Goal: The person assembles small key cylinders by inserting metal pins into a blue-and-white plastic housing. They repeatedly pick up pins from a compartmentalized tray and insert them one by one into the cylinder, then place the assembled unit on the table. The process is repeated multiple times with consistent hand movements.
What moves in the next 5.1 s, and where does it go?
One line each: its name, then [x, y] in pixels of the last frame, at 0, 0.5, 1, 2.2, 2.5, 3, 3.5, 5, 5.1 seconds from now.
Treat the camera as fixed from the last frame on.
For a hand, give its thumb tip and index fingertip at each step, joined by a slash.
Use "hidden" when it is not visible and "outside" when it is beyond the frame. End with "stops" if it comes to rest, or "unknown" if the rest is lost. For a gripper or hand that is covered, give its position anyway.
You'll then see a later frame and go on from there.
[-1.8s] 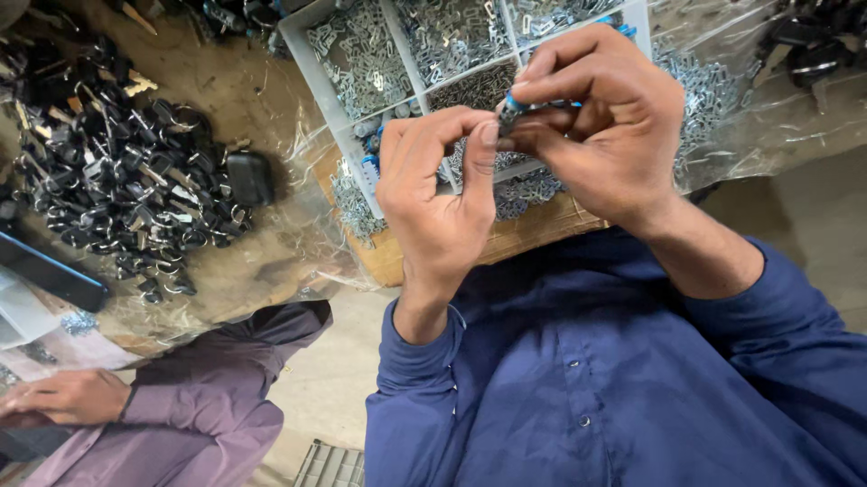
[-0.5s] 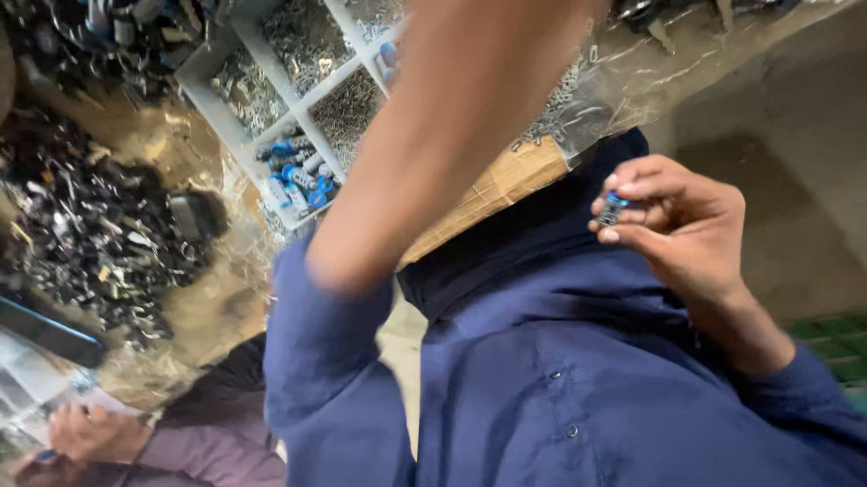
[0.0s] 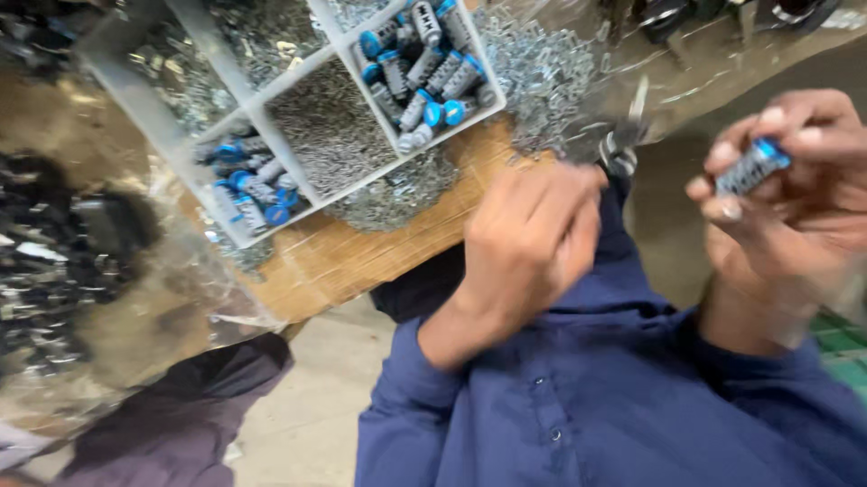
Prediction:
blue-capped grey key cylinder: [752, 166] [636, 140] [552, 234] [433, 303] [454, 300] [458, 292] [467, 275] [470, 284] [466, 325]
left hand: [574, 208]/[576, 189] [516, 209]/[510, 184] [405, 268]/[402, 257] [355, 290]/[353, 282] [324, 291]/[314, 284] [376, 288]/[363, 277] [446, 283]/[436, 278] [448, 305]/[459, 288] [452, 326]/[438, 304]
right hand: [692, 191]/[755, 134] [617, 154]/[654, 108] [547, 259]/[555, 217] [442, 315]/[430, 293] [459, 314]/[449, 292] [468, 309]/[456, 284] [480, 290]/[466, 259] [483, 304]/[469, 273] [476, 326]/[457, 302]

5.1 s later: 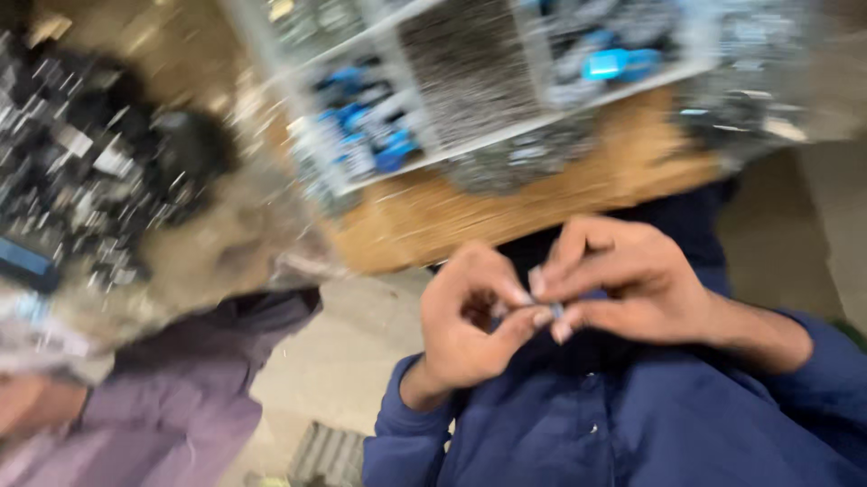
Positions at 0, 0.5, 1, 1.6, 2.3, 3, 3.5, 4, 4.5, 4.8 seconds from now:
blue-capped grey key cylinder: [553, 308] [525, 275] [538, 264] [596, 246] [703, 241] [591, 252] [556, 255] [567, 272] [528, 270] [554, 263]
left hand: [539, 308]/[531, 283] [394, 232]/[339, 202] [383, 262]/[380, 249] [574, 264]/[599, 251] [636, 174]/[626, 134] [486, 262]/[479, 263] [531, 288]/[551, 271] [485, 242]/[482, 227] [500, 303]/[511, 289] [509, 256]/[500, 237]
right hand: [561, 310]/[548, 282] [531, 292]/[516, 258] [551, 280]/[540, 246] [600, 270]/[597, 228] [693, 253]/[705, 209] [597, 274]/[591, 234] [562, 285]/[553, 251] [567, 287]/[557, 250] [537, 290]/[521, 262] [562, 291]/[548, 256]

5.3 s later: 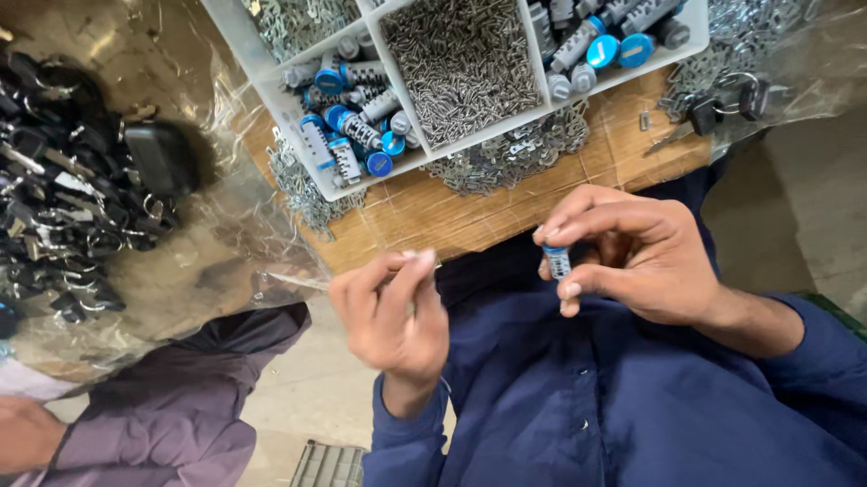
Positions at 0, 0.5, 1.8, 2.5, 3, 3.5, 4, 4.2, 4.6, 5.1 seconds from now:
blue-capped grey key cylinder: [557, 261] [577, 248] [517, 222] [588, 191] hidden hidden hidden hidden hidden hidden
black-headed keys on ring: [723, 106] [723, 106] [478, 209] [580, 181] hidden hidden hidden hidden hidden hidden
left hand: [447, 267]/[445, 258] [544, 295]/[578, 271] [459, 246]/[449, 232] [576, 218]/[568, 202] [45, 257]/outside [480, 10]/outside [474, 7]/outside [488, 4]/outside outside outside
right hand: [570, 277]/[558, 242] [585, 274]/[574, 240] [552, 217]/[534, 214] [593, 189]/[578, 177] [664, 87]/[668, 68] outside [543, 13]/outside outside [522, 1]/outside [522, 5]/outside

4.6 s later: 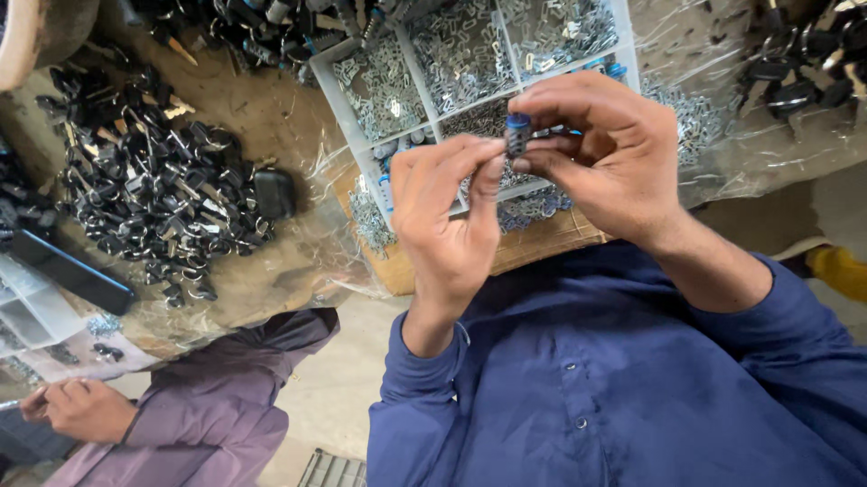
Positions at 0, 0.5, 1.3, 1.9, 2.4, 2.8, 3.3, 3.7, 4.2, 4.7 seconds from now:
blue-capped grey key cylinder: [516, 135] [514, 142] [525, 136] [527, 123] [523, 143] [524, 151] [519, 156] [515, 158] [525, 144] [522, 148]
right hand: [524, 153]/[523, 110] [524, 154]/[527, 129] [533, 153]/[537, 115] [532, 149]/[542, 115] [530, 155]/[532, 127] [529, 162]/[536, 136] [529, 165]/[529, 148] [532, 169]/[525, 140] [529, 164]/[534, 123] [529, 162]/[533, 127]

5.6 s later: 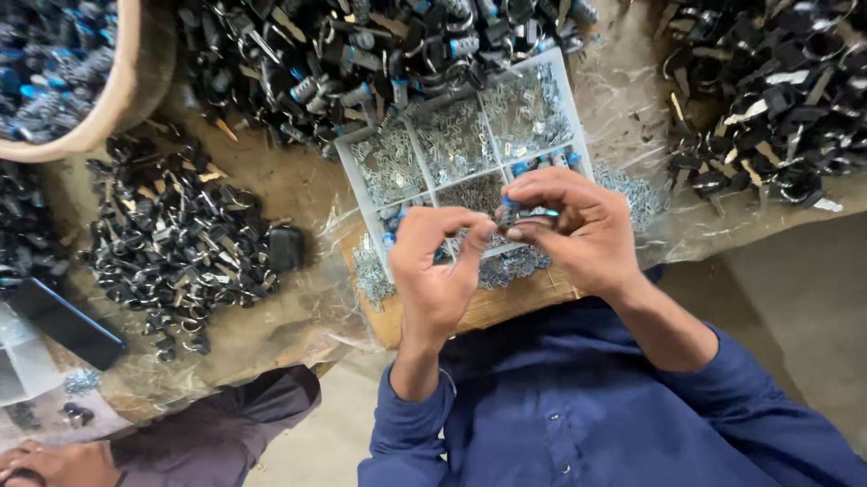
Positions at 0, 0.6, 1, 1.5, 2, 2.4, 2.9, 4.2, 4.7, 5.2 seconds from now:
blue-capped grey key cylinder: [508, 214] [510, 210] [505, 215] [504, 214] [511, 209] [504, 220] [510, 199] [512, 210] [505, 238] [685, 253]
left hand: [488, 220]/[477, 213] [492, 216]/[484, 212] [489, 229]/[484, 221] [483, 227]/[475, 220] [489, 221]/[482, 219] [492, 226]/[485, 224] [488, 224]/[478, 214] [484, 226]/[471, 215] [499, 246]/[487, 235] [592, 253]/[582, 233]
right hand: [516, 229]/[515, 198] [514, 229]/[514, 192] [508, 230]/[509, 204] [511, 232]/[509, 199] [513, 227]/[515, 194] [508, 231]/[515, 208] [515, 221]/[517, 186] [514, 225]/[518, 193] [512, 240]/[515, 225] [675, 280]/[694, 240]

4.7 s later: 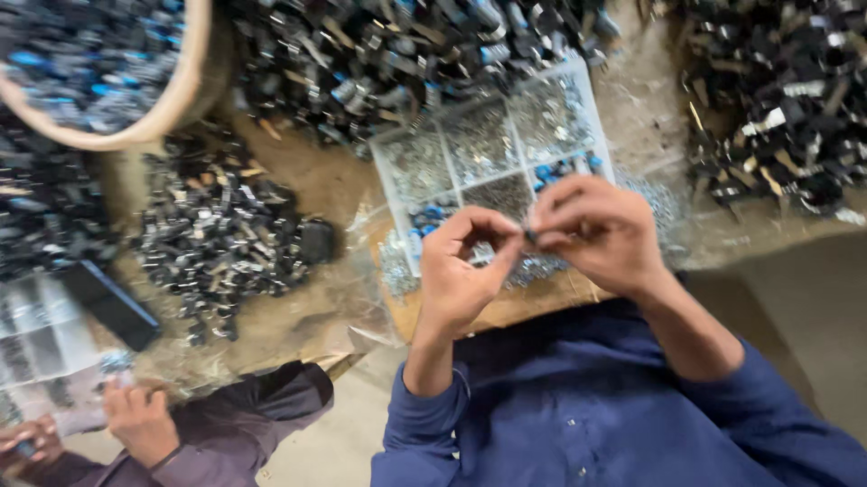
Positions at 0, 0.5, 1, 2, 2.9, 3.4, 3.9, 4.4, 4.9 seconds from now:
blue-capped grey key cylinder: [531, 235] [707, 259] [738, 327] [691, 309] [658, 314] [744, 256] [735, 273] [724, 340] [680, 369]
left hand: [525, 239]/[515, 227] [615, 251]/[607, 231] outside [612, 23]/outside [564, 420]/[568, 408] [685, 313]/[694, 288] [587, 342]/[598, 320] [601, 333]/[607, 317] [641, 340]/[657, 318]
right hand: [537, 238]/[542, 223] [696, 285]/[717, 246] [728, 348]/[753, 318] [684, 334]/[706, 305] [657, 335]/[670, 301] [729, 270]/[756, 244] [722, 290]/[745, 264] [717, 357]/[741, 330] [679, 388]/[689, 357]

